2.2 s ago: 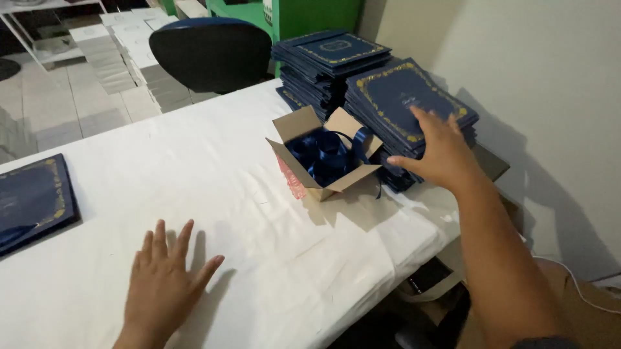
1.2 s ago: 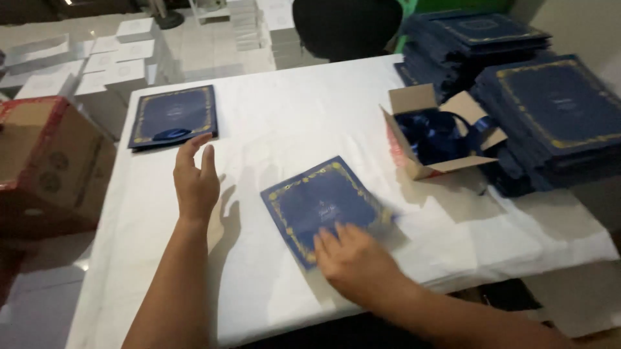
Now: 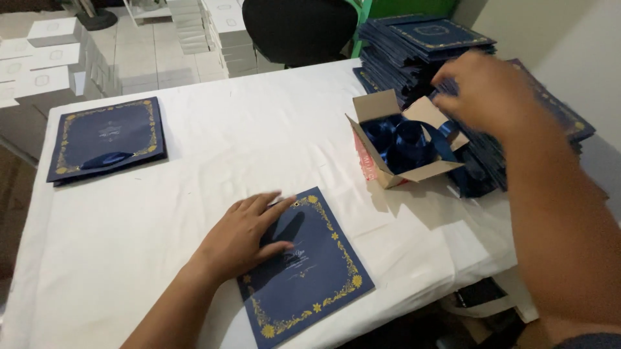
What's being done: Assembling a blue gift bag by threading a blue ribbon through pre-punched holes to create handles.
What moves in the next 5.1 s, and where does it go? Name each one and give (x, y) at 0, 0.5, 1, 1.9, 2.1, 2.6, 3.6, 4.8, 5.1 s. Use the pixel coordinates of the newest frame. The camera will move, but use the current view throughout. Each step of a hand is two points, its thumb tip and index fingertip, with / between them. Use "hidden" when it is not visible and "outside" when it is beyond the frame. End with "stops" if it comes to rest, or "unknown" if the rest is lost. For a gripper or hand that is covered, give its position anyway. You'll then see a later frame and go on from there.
blue satin ribbon strip: hidden (450, 72) (265, 212) (356, 210) (364, 217) (373, 217) (378, 217) (387, 224) (387, 225)
left hand: (293, 245)/(295, 196) (261, 202)/(264, 183) (240, 186)/(258, 192) (257, 198)/(258, 202) (284, 215)/(287, 222) (275, 207)/(274, 207) (277, 211)/(280, 202) (274, 202)/(276, 203) (251, 189)/(262, 192)
right hand: (435, 99)/(435, 84) (488, 19)/(480, 17) (281, 224)/(285, 228) (438, 224)/(460, 226) (413, 233)/(427, 225) (277, 201)/(267, 178) (282, 219)/(276, 193) (287, 202)/(285, 210) (290, 197)/(286, 209)

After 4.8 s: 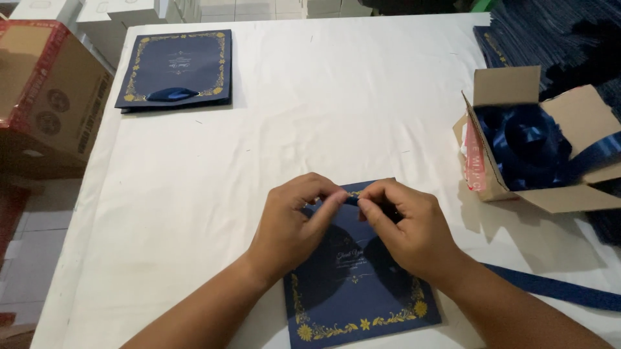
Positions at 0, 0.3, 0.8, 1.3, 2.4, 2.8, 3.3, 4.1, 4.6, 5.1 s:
navy gift bag with gold floral border: (356, 262) (356, 262) (356, 262) (356, 262) (356, 262) (356, 262) (356, 262) (345, 276) (332, 289) (332, 283)
blue satin ribbon strip: (505, 275) (503, 276) (501, 274) (499, 272) (497, 273) (491, 266) (491, 261) (512, 274) (511, 273) (499, 267)
left hand: (347, 196)/(349, 197) (323, 173)/(335, 179) (347, 201)/(349, 193) (349, 209)/(354, 203) (344, 212)/(349, 209) (348, 207)/(349, 204) (343, 206)/(347, 216) (338, 200)/(334, 195) (337, 212)/(333, 210) (324, 209)/(321, 212)
right hand: (363, 198)/(357, 206) (367, 193)/(358, 205) (362, 199)/(355, 205) (362, 208)/(354, 207) (356, 208)/(353, 209) (359, 203)/(355, 209) (357, 209)/(351, 210) (367, 199)/(369, 203) (367, 204)/(372, 212) (357, 198)/(358, 201)

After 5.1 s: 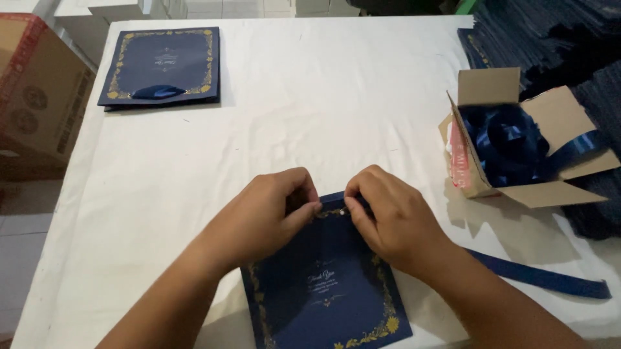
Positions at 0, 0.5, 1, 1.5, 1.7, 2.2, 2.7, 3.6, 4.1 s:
navy gift bag with gold floral border: (323, 281) (355, 254) (357, 260) (357, 262) (358, 262) (356, 260) (375, 267) (372, 267) (368, 272)
blue satin ribbon strip: (483, 261) (480, 263) (473, 256) (468, 254) (469, 255) (465, 254) (473, 251) (477, 253) (364, 231)
left hand: (315, 208)/(311, 211) (341, 201)/(352, 187) (336, 211)/(359, 198) (343, 211)/(354, 196) (344, 210)/(353, 195) (339, 200)/(350, 195) (343, 200)/(350, 192) (332, 201)/(338, 196) (294, 170)/(296, 141)
right hand: (347, 196)/(348, 200) (361, 197)/(359, 199) (352, 201)/(355, 206) (351, 204)/(355, 211) (351, 204)/(356, 211) (351, 208)/(357, 215) (334, 205)/(347, 191) (338, 196)/(347, 197) (352, 191)/(346, 177)

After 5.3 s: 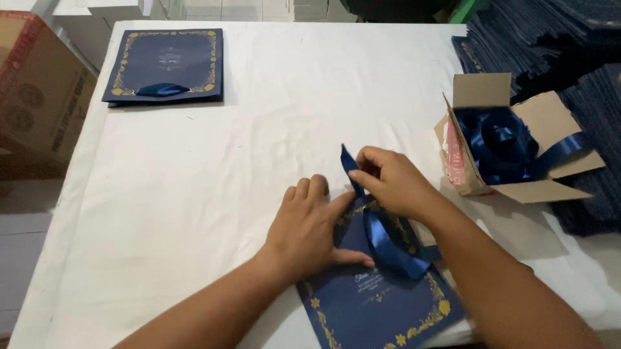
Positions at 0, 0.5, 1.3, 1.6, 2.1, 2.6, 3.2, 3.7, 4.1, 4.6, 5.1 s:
navy gift bag with gold floral border: (373, 279) (351, 271) stops
blue satin ribbon strip: (400, 260) (385, 240) (430, 239) (322, 178) (293, 171) (288, 185) (323, 184) (362, 205) (355, 218) (363, 202) (401, 202)
left hand: (370, 268)/(348, 195) (357, 229)/(344, 191) (349, 210)/(349, 157) (335, 198)/(337, 218) (260, 145)/(284, 135) (178, 130)/(219, 129) (238, 128)/(286, 126) (328, 189)/(364, 158) (335, 202)/(358, 151) (354, 204)/(346, 188) (358, 209)/(350, 212)
right hand: (353, 176)/(355, 174) (359, 156)/(371, 145) (463, 208)/(434, 207) (316, 175)/(295, 168) (355, 197)/(339, 184) (345, 207)/(346, 207) (381, 154)/(358, 182) (335, 219)/(340, 195) (328, 222)/(337, 216) (359, 213)/(366, 216) (336, 212)/(320, 179)

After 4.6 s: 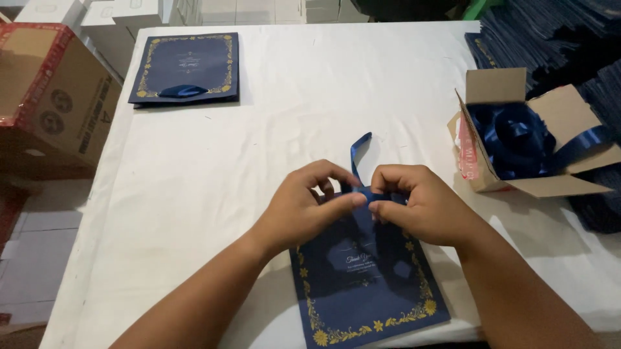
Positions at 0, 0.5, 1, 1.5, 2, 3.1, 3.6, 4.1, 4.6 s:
blue satin ribbon strip: (375, 197) (411, 196) (367, 190) (383, 188) (383, 193) (380, 193) (382, 192) (362, 194) (375, 203)
left hand: (366, 197)/(357, 184) (370, 204)/(362, 207) (350, 177)/(352, 188) (351, 181)/(347, 159) (348, 179)/(351, 177) (340, 193)/(348, 190) (346, 189)/(349, 187) (339, 190)/(343, 198) (314, 192)/(304, 194)
right hand: (370, 208)/(378, 211) (348, 205)/(333, 173) (350, 188)/(344, 171) (361, 171)/(356, 180) (359, 180)/(356, 185) (355, 185)/(351, 194) (357, 180)/(358, 188) (348, 192)/(344, 191) (352, 193)/(350, 196)

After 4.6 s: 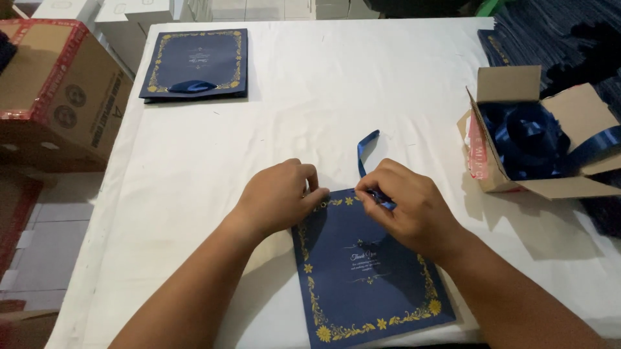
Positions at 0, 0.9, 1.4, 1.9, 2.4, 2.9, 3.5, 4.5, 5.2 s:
navy gift bag with gold floral border: (367, 262) (390, 235) (387, 237) (389, 238) (391, 237) (397, 248) (381, 263) (352, 283) (354, 286)
blue satin ribbon strip: (383, 200) (424, 197) (421, 199) (420, 200) (422, 200) (362, 224) (361, 223) (348, 219) (348, 216)
left hand: (321, 187)/(311, 190) (342, 201)/(334, 201) (329, 195)/(337, 203) (333, 214)/(341, 207) (336, 208)/(343, 203) (335, 205)/(330, 188) (311, 164)/(294, 182) (318, 163)/(299, 179) (311, 180)/(303, 181)
right hand: (360, 190)/(358, 192) (353, 198)/(355, 203) (352, 205)/(358, 211) (348, 211)/(356, 217) (349, 209)/(359, 215) (335, 241)/(348, 199) (405, 143)/(407, 160) (377, 154)/(391, 170) (366, 181)/(380, 188)

